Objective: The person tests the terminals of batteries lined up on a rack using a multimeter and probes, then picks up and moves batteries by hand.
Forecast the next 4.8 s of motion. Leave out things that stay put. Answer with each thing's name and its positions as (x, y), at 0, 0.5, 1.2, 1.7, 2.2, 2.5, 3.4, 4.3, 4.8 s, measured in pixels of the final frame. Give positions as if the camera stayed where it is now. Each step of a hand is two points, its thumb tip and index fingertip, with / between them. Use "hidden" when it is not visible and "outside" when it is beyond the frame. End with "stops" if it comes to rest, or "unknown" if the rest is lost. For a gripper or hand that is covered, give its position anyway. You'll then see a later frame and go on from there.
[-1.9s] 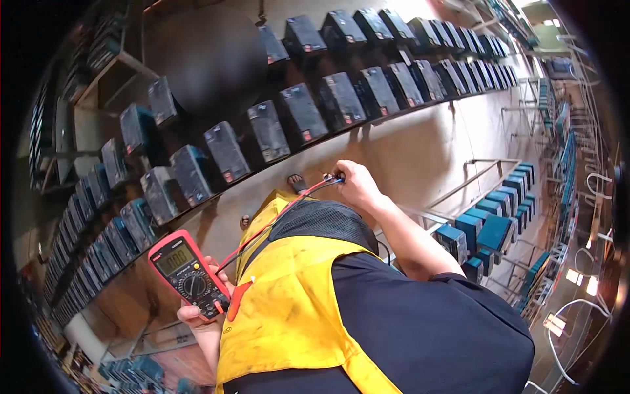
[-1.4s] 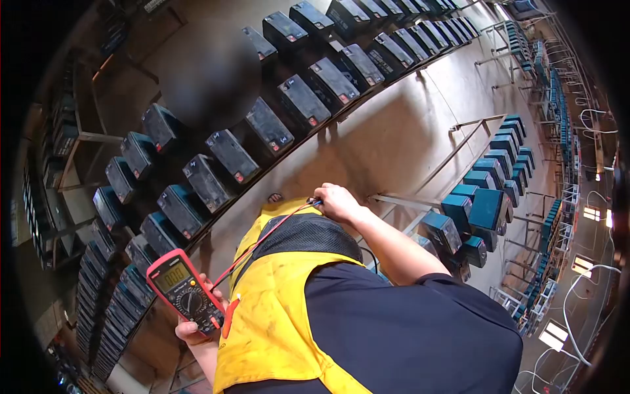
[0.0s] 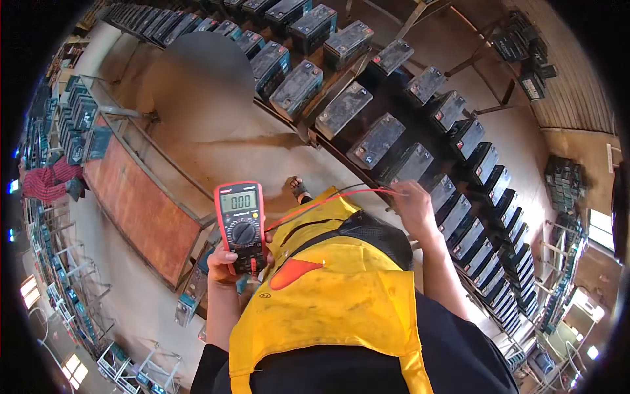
red digital multimeter: (242, 227) (199, 205) (256, 169) (276, 139) (180, 114) (154, 124) (163, 121) (306, 102) (404, 251)
test probes with red and black leads: (396, 191) (357, 166) (414, 177) (423, 180) (337, 116) (276, 90) (302, 86) (327, 253) (352, 317)
left hand: (232, 258)/(260, 218) (188, 231)/(218, 196) (240, 195)/(271, 171) (256, 164)/(289, 149) (165, 135)/(196, 120) (140, 145)/(167, 131) (150, 142)/(178, 129) (276, 91)/(318, 118) (392, 253)/(396, 251)
right hand: (395, 195)/(393, 188) (354, 168)/(351, 161) (408, 176)/(407, 169) (416, 176)/(416, 173) (328, 115)/(331, 111) (269, 90)/(275, 90) (292, 84)/(297, 87) (321, 252)/(330, 250) (349, 317)/(350, 315)

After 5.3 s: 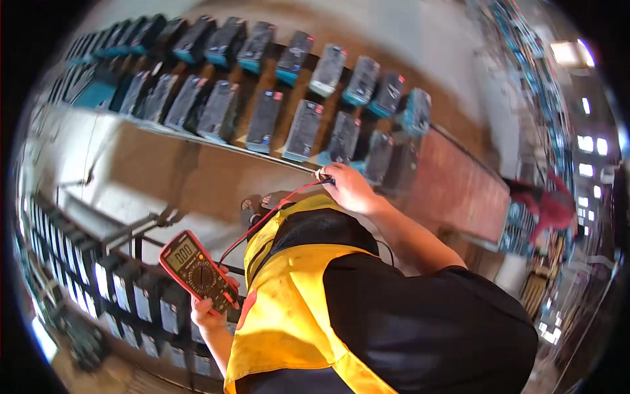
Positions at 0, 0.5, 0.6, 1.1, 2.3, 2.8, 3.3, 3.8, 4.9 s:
red digital multimeter: (199, 273) (216, 220) (233, 214) (400, 212) (426, 265) (426, 275) (443, 275) (462, 272) (455, 279)
test probes with red and black leads: (325, 178) (356, 229) (365, 232) (417, 222) (416, 242) (414, 253) (429, 255) (454, 257) (454, 266)
teal battery with black marked top: (388, 95) (388, 95) (388, 95) (388, 95) (396, 91) (398, 91) (404, 105) (413, 111) (425, 120)
left hand: (206, 302)/(211, 262) (211, 248)/(229, 225) (229, 242)/(243, 219) (384, 236)/(390, 210) (398, 86)/(385, 80) (402, 82)/(388, 77) (399, 107)/(380, 97) (399, 113)/(404, 98) (414, 119)/(420, 98)
right hand: (323, 187)/(322, 179) (354, 231)/(355, 226) (362, 235)/(364, 231) (406, 222)/(404, 208) (430, 264)/(428, 268) (431, 274)/(428, 279) (445, 275)/(445, 277) (464, 273)/(465, 271) (456, 275)/(454, 279)

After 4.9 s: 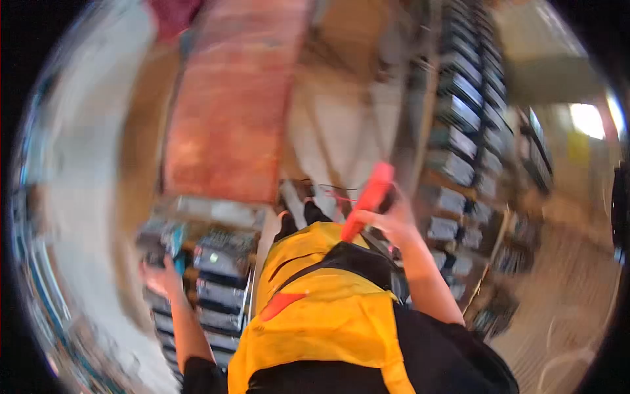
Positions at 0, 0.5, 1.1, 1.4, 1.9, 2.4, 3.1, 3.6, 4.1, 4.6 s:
red digital multimeter: (368, 201) (373, 198) (445, 188) (465, 216) (462, 138) (472, 147) (488, 238) (480, 252) (480, 255) (489, 247)
test probes with red and black leads: (342, 202) (392, 197) (437, 227) (467, 234) (445, 218) (431, 250) (440, 294) (420, 301) (420, 302) (437, 298)
teal battery with black marked top: (159, 258) (232, 296) hidden hidden hidden hidden hidden hidden hidden hidden
left hand: (165, 256)/(142, 261) (356, 241)/(354, 199) (439, 218)/(436, 197) (467, 217)/(456, 217) (468, 122)/(452, 147) (480, 130)/(461, 155) (498, 239)/(474, 241) (492, 256)/(467, 251) (492, 258)/(468, 254) (498, 252)/(476, 246)
right hand: (356, 216)/(372, 183) (373, 225)/(386, 180) (435, 241)/(433, 234) (464, 233)/(468, 225) (444, 220)/(446, 218) (434, 249)/(433, 253) (440, 291)/(442, 291) (421, 299)/(421, 301) (420, 299)/(424, 301) (437, 296)/(440, 295)

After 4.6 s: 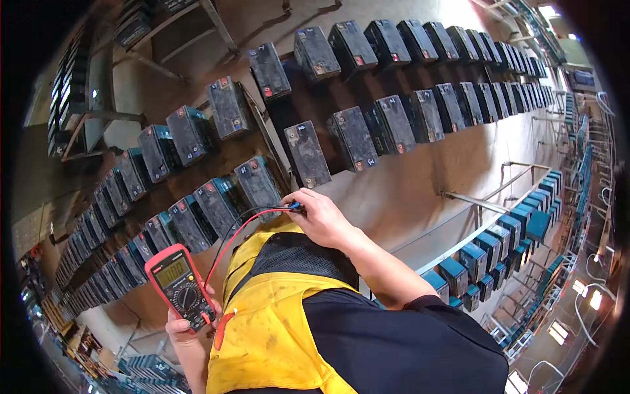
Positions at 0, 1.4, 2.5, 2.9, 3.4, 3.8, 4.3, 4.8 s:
red digital multimeter: (182, 289) (172, 344) (147, 346) (135, 335) (126, 329) (129, 334) stops
test probes with red and black leads: (294, 207) (220, 277) (160, 264) (175, 284) (163, 269) (154, 262) (153, 257) (152, 253)
left hand: (185, 324)/(197, 277) (178, 366)/(180, 335) (152, 362)/(155, 336) (139, 352)/(145, 329) (131, 346)/(134, 319) (134, 351)/(137, 323) stops
right hand: (290, 215)/(287, 204) (220, 283)/(216, 275) (153, 259)/(155, 257) (167, 277)/(170, 273) (156, 265)/(156, 258) (148, 257)/(148, 252) (145, 251)/(146, 245) (147, 248)/(146, 243)

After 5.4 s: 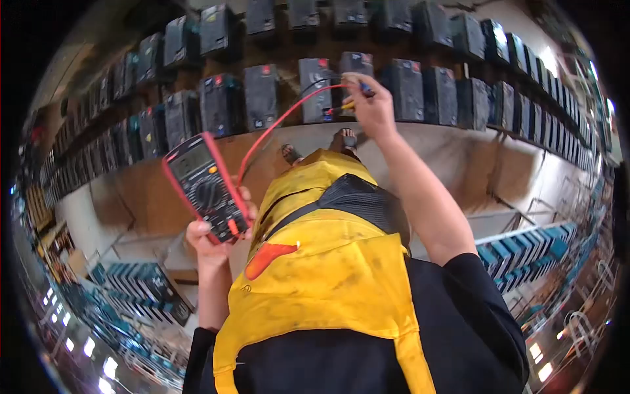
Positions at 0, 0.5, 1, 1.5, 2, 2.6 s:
red digital multimeter: (207, 189) (187, 196) (194, 230) (193, 231) (228, 255) (310, 294)
test probes with red and black leads: (348, 95) (326, 157) (221, 173) (278, 189) (319, 228) (371, 275)
teal battery with white scribble on gray top: (315, 90) (315, 90) (315, 81) (311, 103) (450, 301) (472, 319)
left hand: (202, 227)/(235, 177) (181, 240)/(214, 185) (191, 258)/(213, 221) (183, 258)/(212, 228) (207, 287)/(238, 255) (294, 328)/(315, 291)
right hand: (346, 89)/(344, 79) (333, 168)/(326, 149) (294, 107)/(329, 92) (298, 126)/(333, 120) (443, 315)/(447, 304) (475, 318)/(472, 317)

